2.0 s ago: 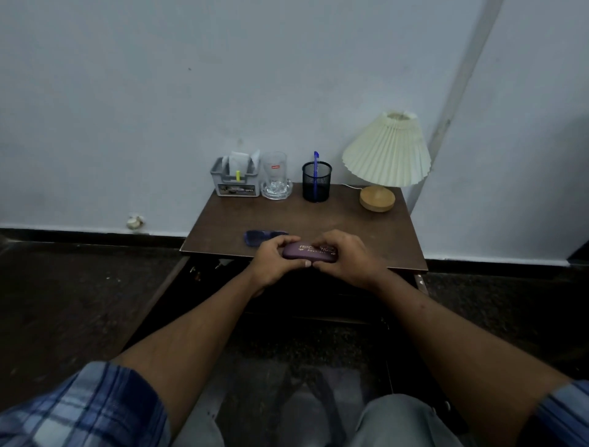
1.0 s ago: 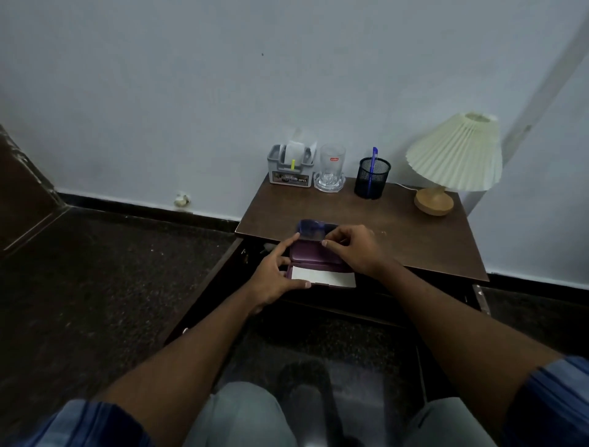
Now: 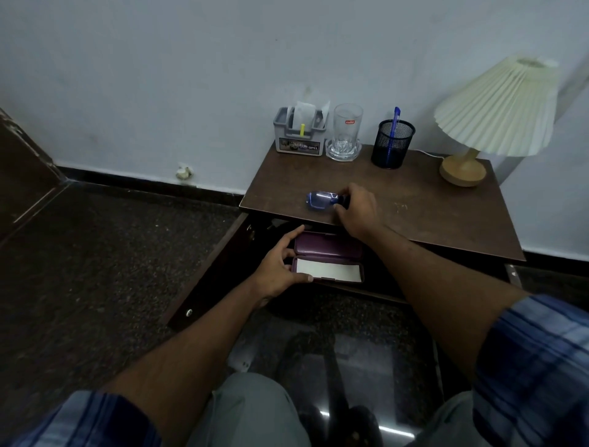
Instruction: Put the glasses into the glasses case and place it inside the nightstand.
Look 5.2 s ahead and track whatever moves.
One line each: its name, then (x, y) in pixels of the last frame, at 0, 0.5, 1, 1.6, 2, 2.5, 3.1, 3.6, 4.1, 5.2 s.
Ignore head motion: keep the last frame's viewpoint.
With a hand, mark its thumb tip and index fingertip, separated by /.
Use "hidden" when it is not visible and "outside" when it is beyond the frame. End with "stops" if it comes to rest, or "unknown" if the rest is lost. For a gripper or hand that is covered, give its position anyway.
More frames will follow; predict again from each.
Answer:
maroon glasses case: (328, 257) (331, 253) (349, 235) (388, 227) (403, 234) (418, 239) (413, 244) (415, 238) (413, 247) (410, 262)
blue-framed glasses: (331, 200) (336, 198) (342, 195) (375, 240) (387, 246) (402, 250) hidden hidden hidden hidden
left hand: (313, 282)/(303, 228) (314, 277)/(304, 222) (331, 261)/(321, 208) (367, 256)/(359, 195) (377, 262)/(372, 201) (389, 265)/(384, 211) (390, 232)/(381, 223) (389, 228)/(379, 216) (384, 228)/(371, 227) (382, 264)/(375, 262)
right hand: (336, 207)/(341, 198) (345, 201)/(344, 201) (361, 197)/(355, 195) (404, 236)/(396, 229) (429, 227)/(429, 220) (464, 221)/(442, 231) (439, 239)/(439, 225) (441, 239)/(439, 224) (440, 236)/(442, 237) (433, 260)/(432, 263)

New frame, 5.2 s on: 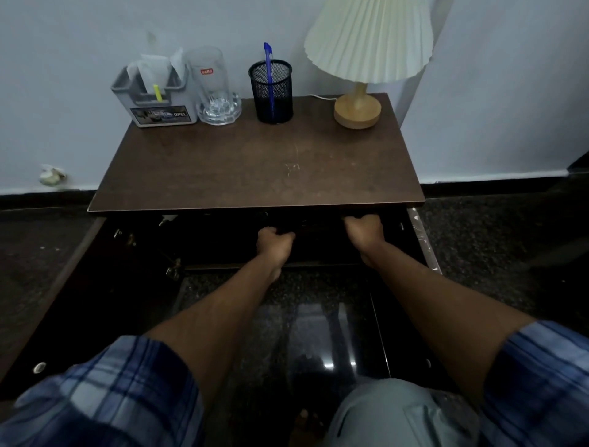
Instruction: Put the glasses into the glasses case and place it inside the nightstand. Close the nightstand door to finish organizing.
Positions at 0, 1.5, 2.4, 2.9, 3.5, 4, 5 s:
maroon glasses case: (319, 227) hidden (326, 216) (326, 216) (326, 216) hidden hidden
brown nightstand door: (78, 300) (78, 300) (87, 307) (116, 308) (176, 288) (187, 267) (191, 246)
brown nightstand door: (427, 258) (427, 258) (458, 339) (423, 348) (340, 324) (327, 281) (320, 250)
left hand: (293, 236)/(287, 235) (247, 262)/(254, 256) outside/(14, 371) (94, 373)/(104, 377) (194, 307)/(199, 315) (223, 272)/(223, 281) (240, 224)/(238, 237)
right hand: (343, 219)/(346, 221) (323, 238)/(338, 227) (467, 299)/(446, 322) (410, 371)/(410, 383) (311, 314)/(317, 329) (290, 272)/(289, 284) (278, 224)/(282, 244)

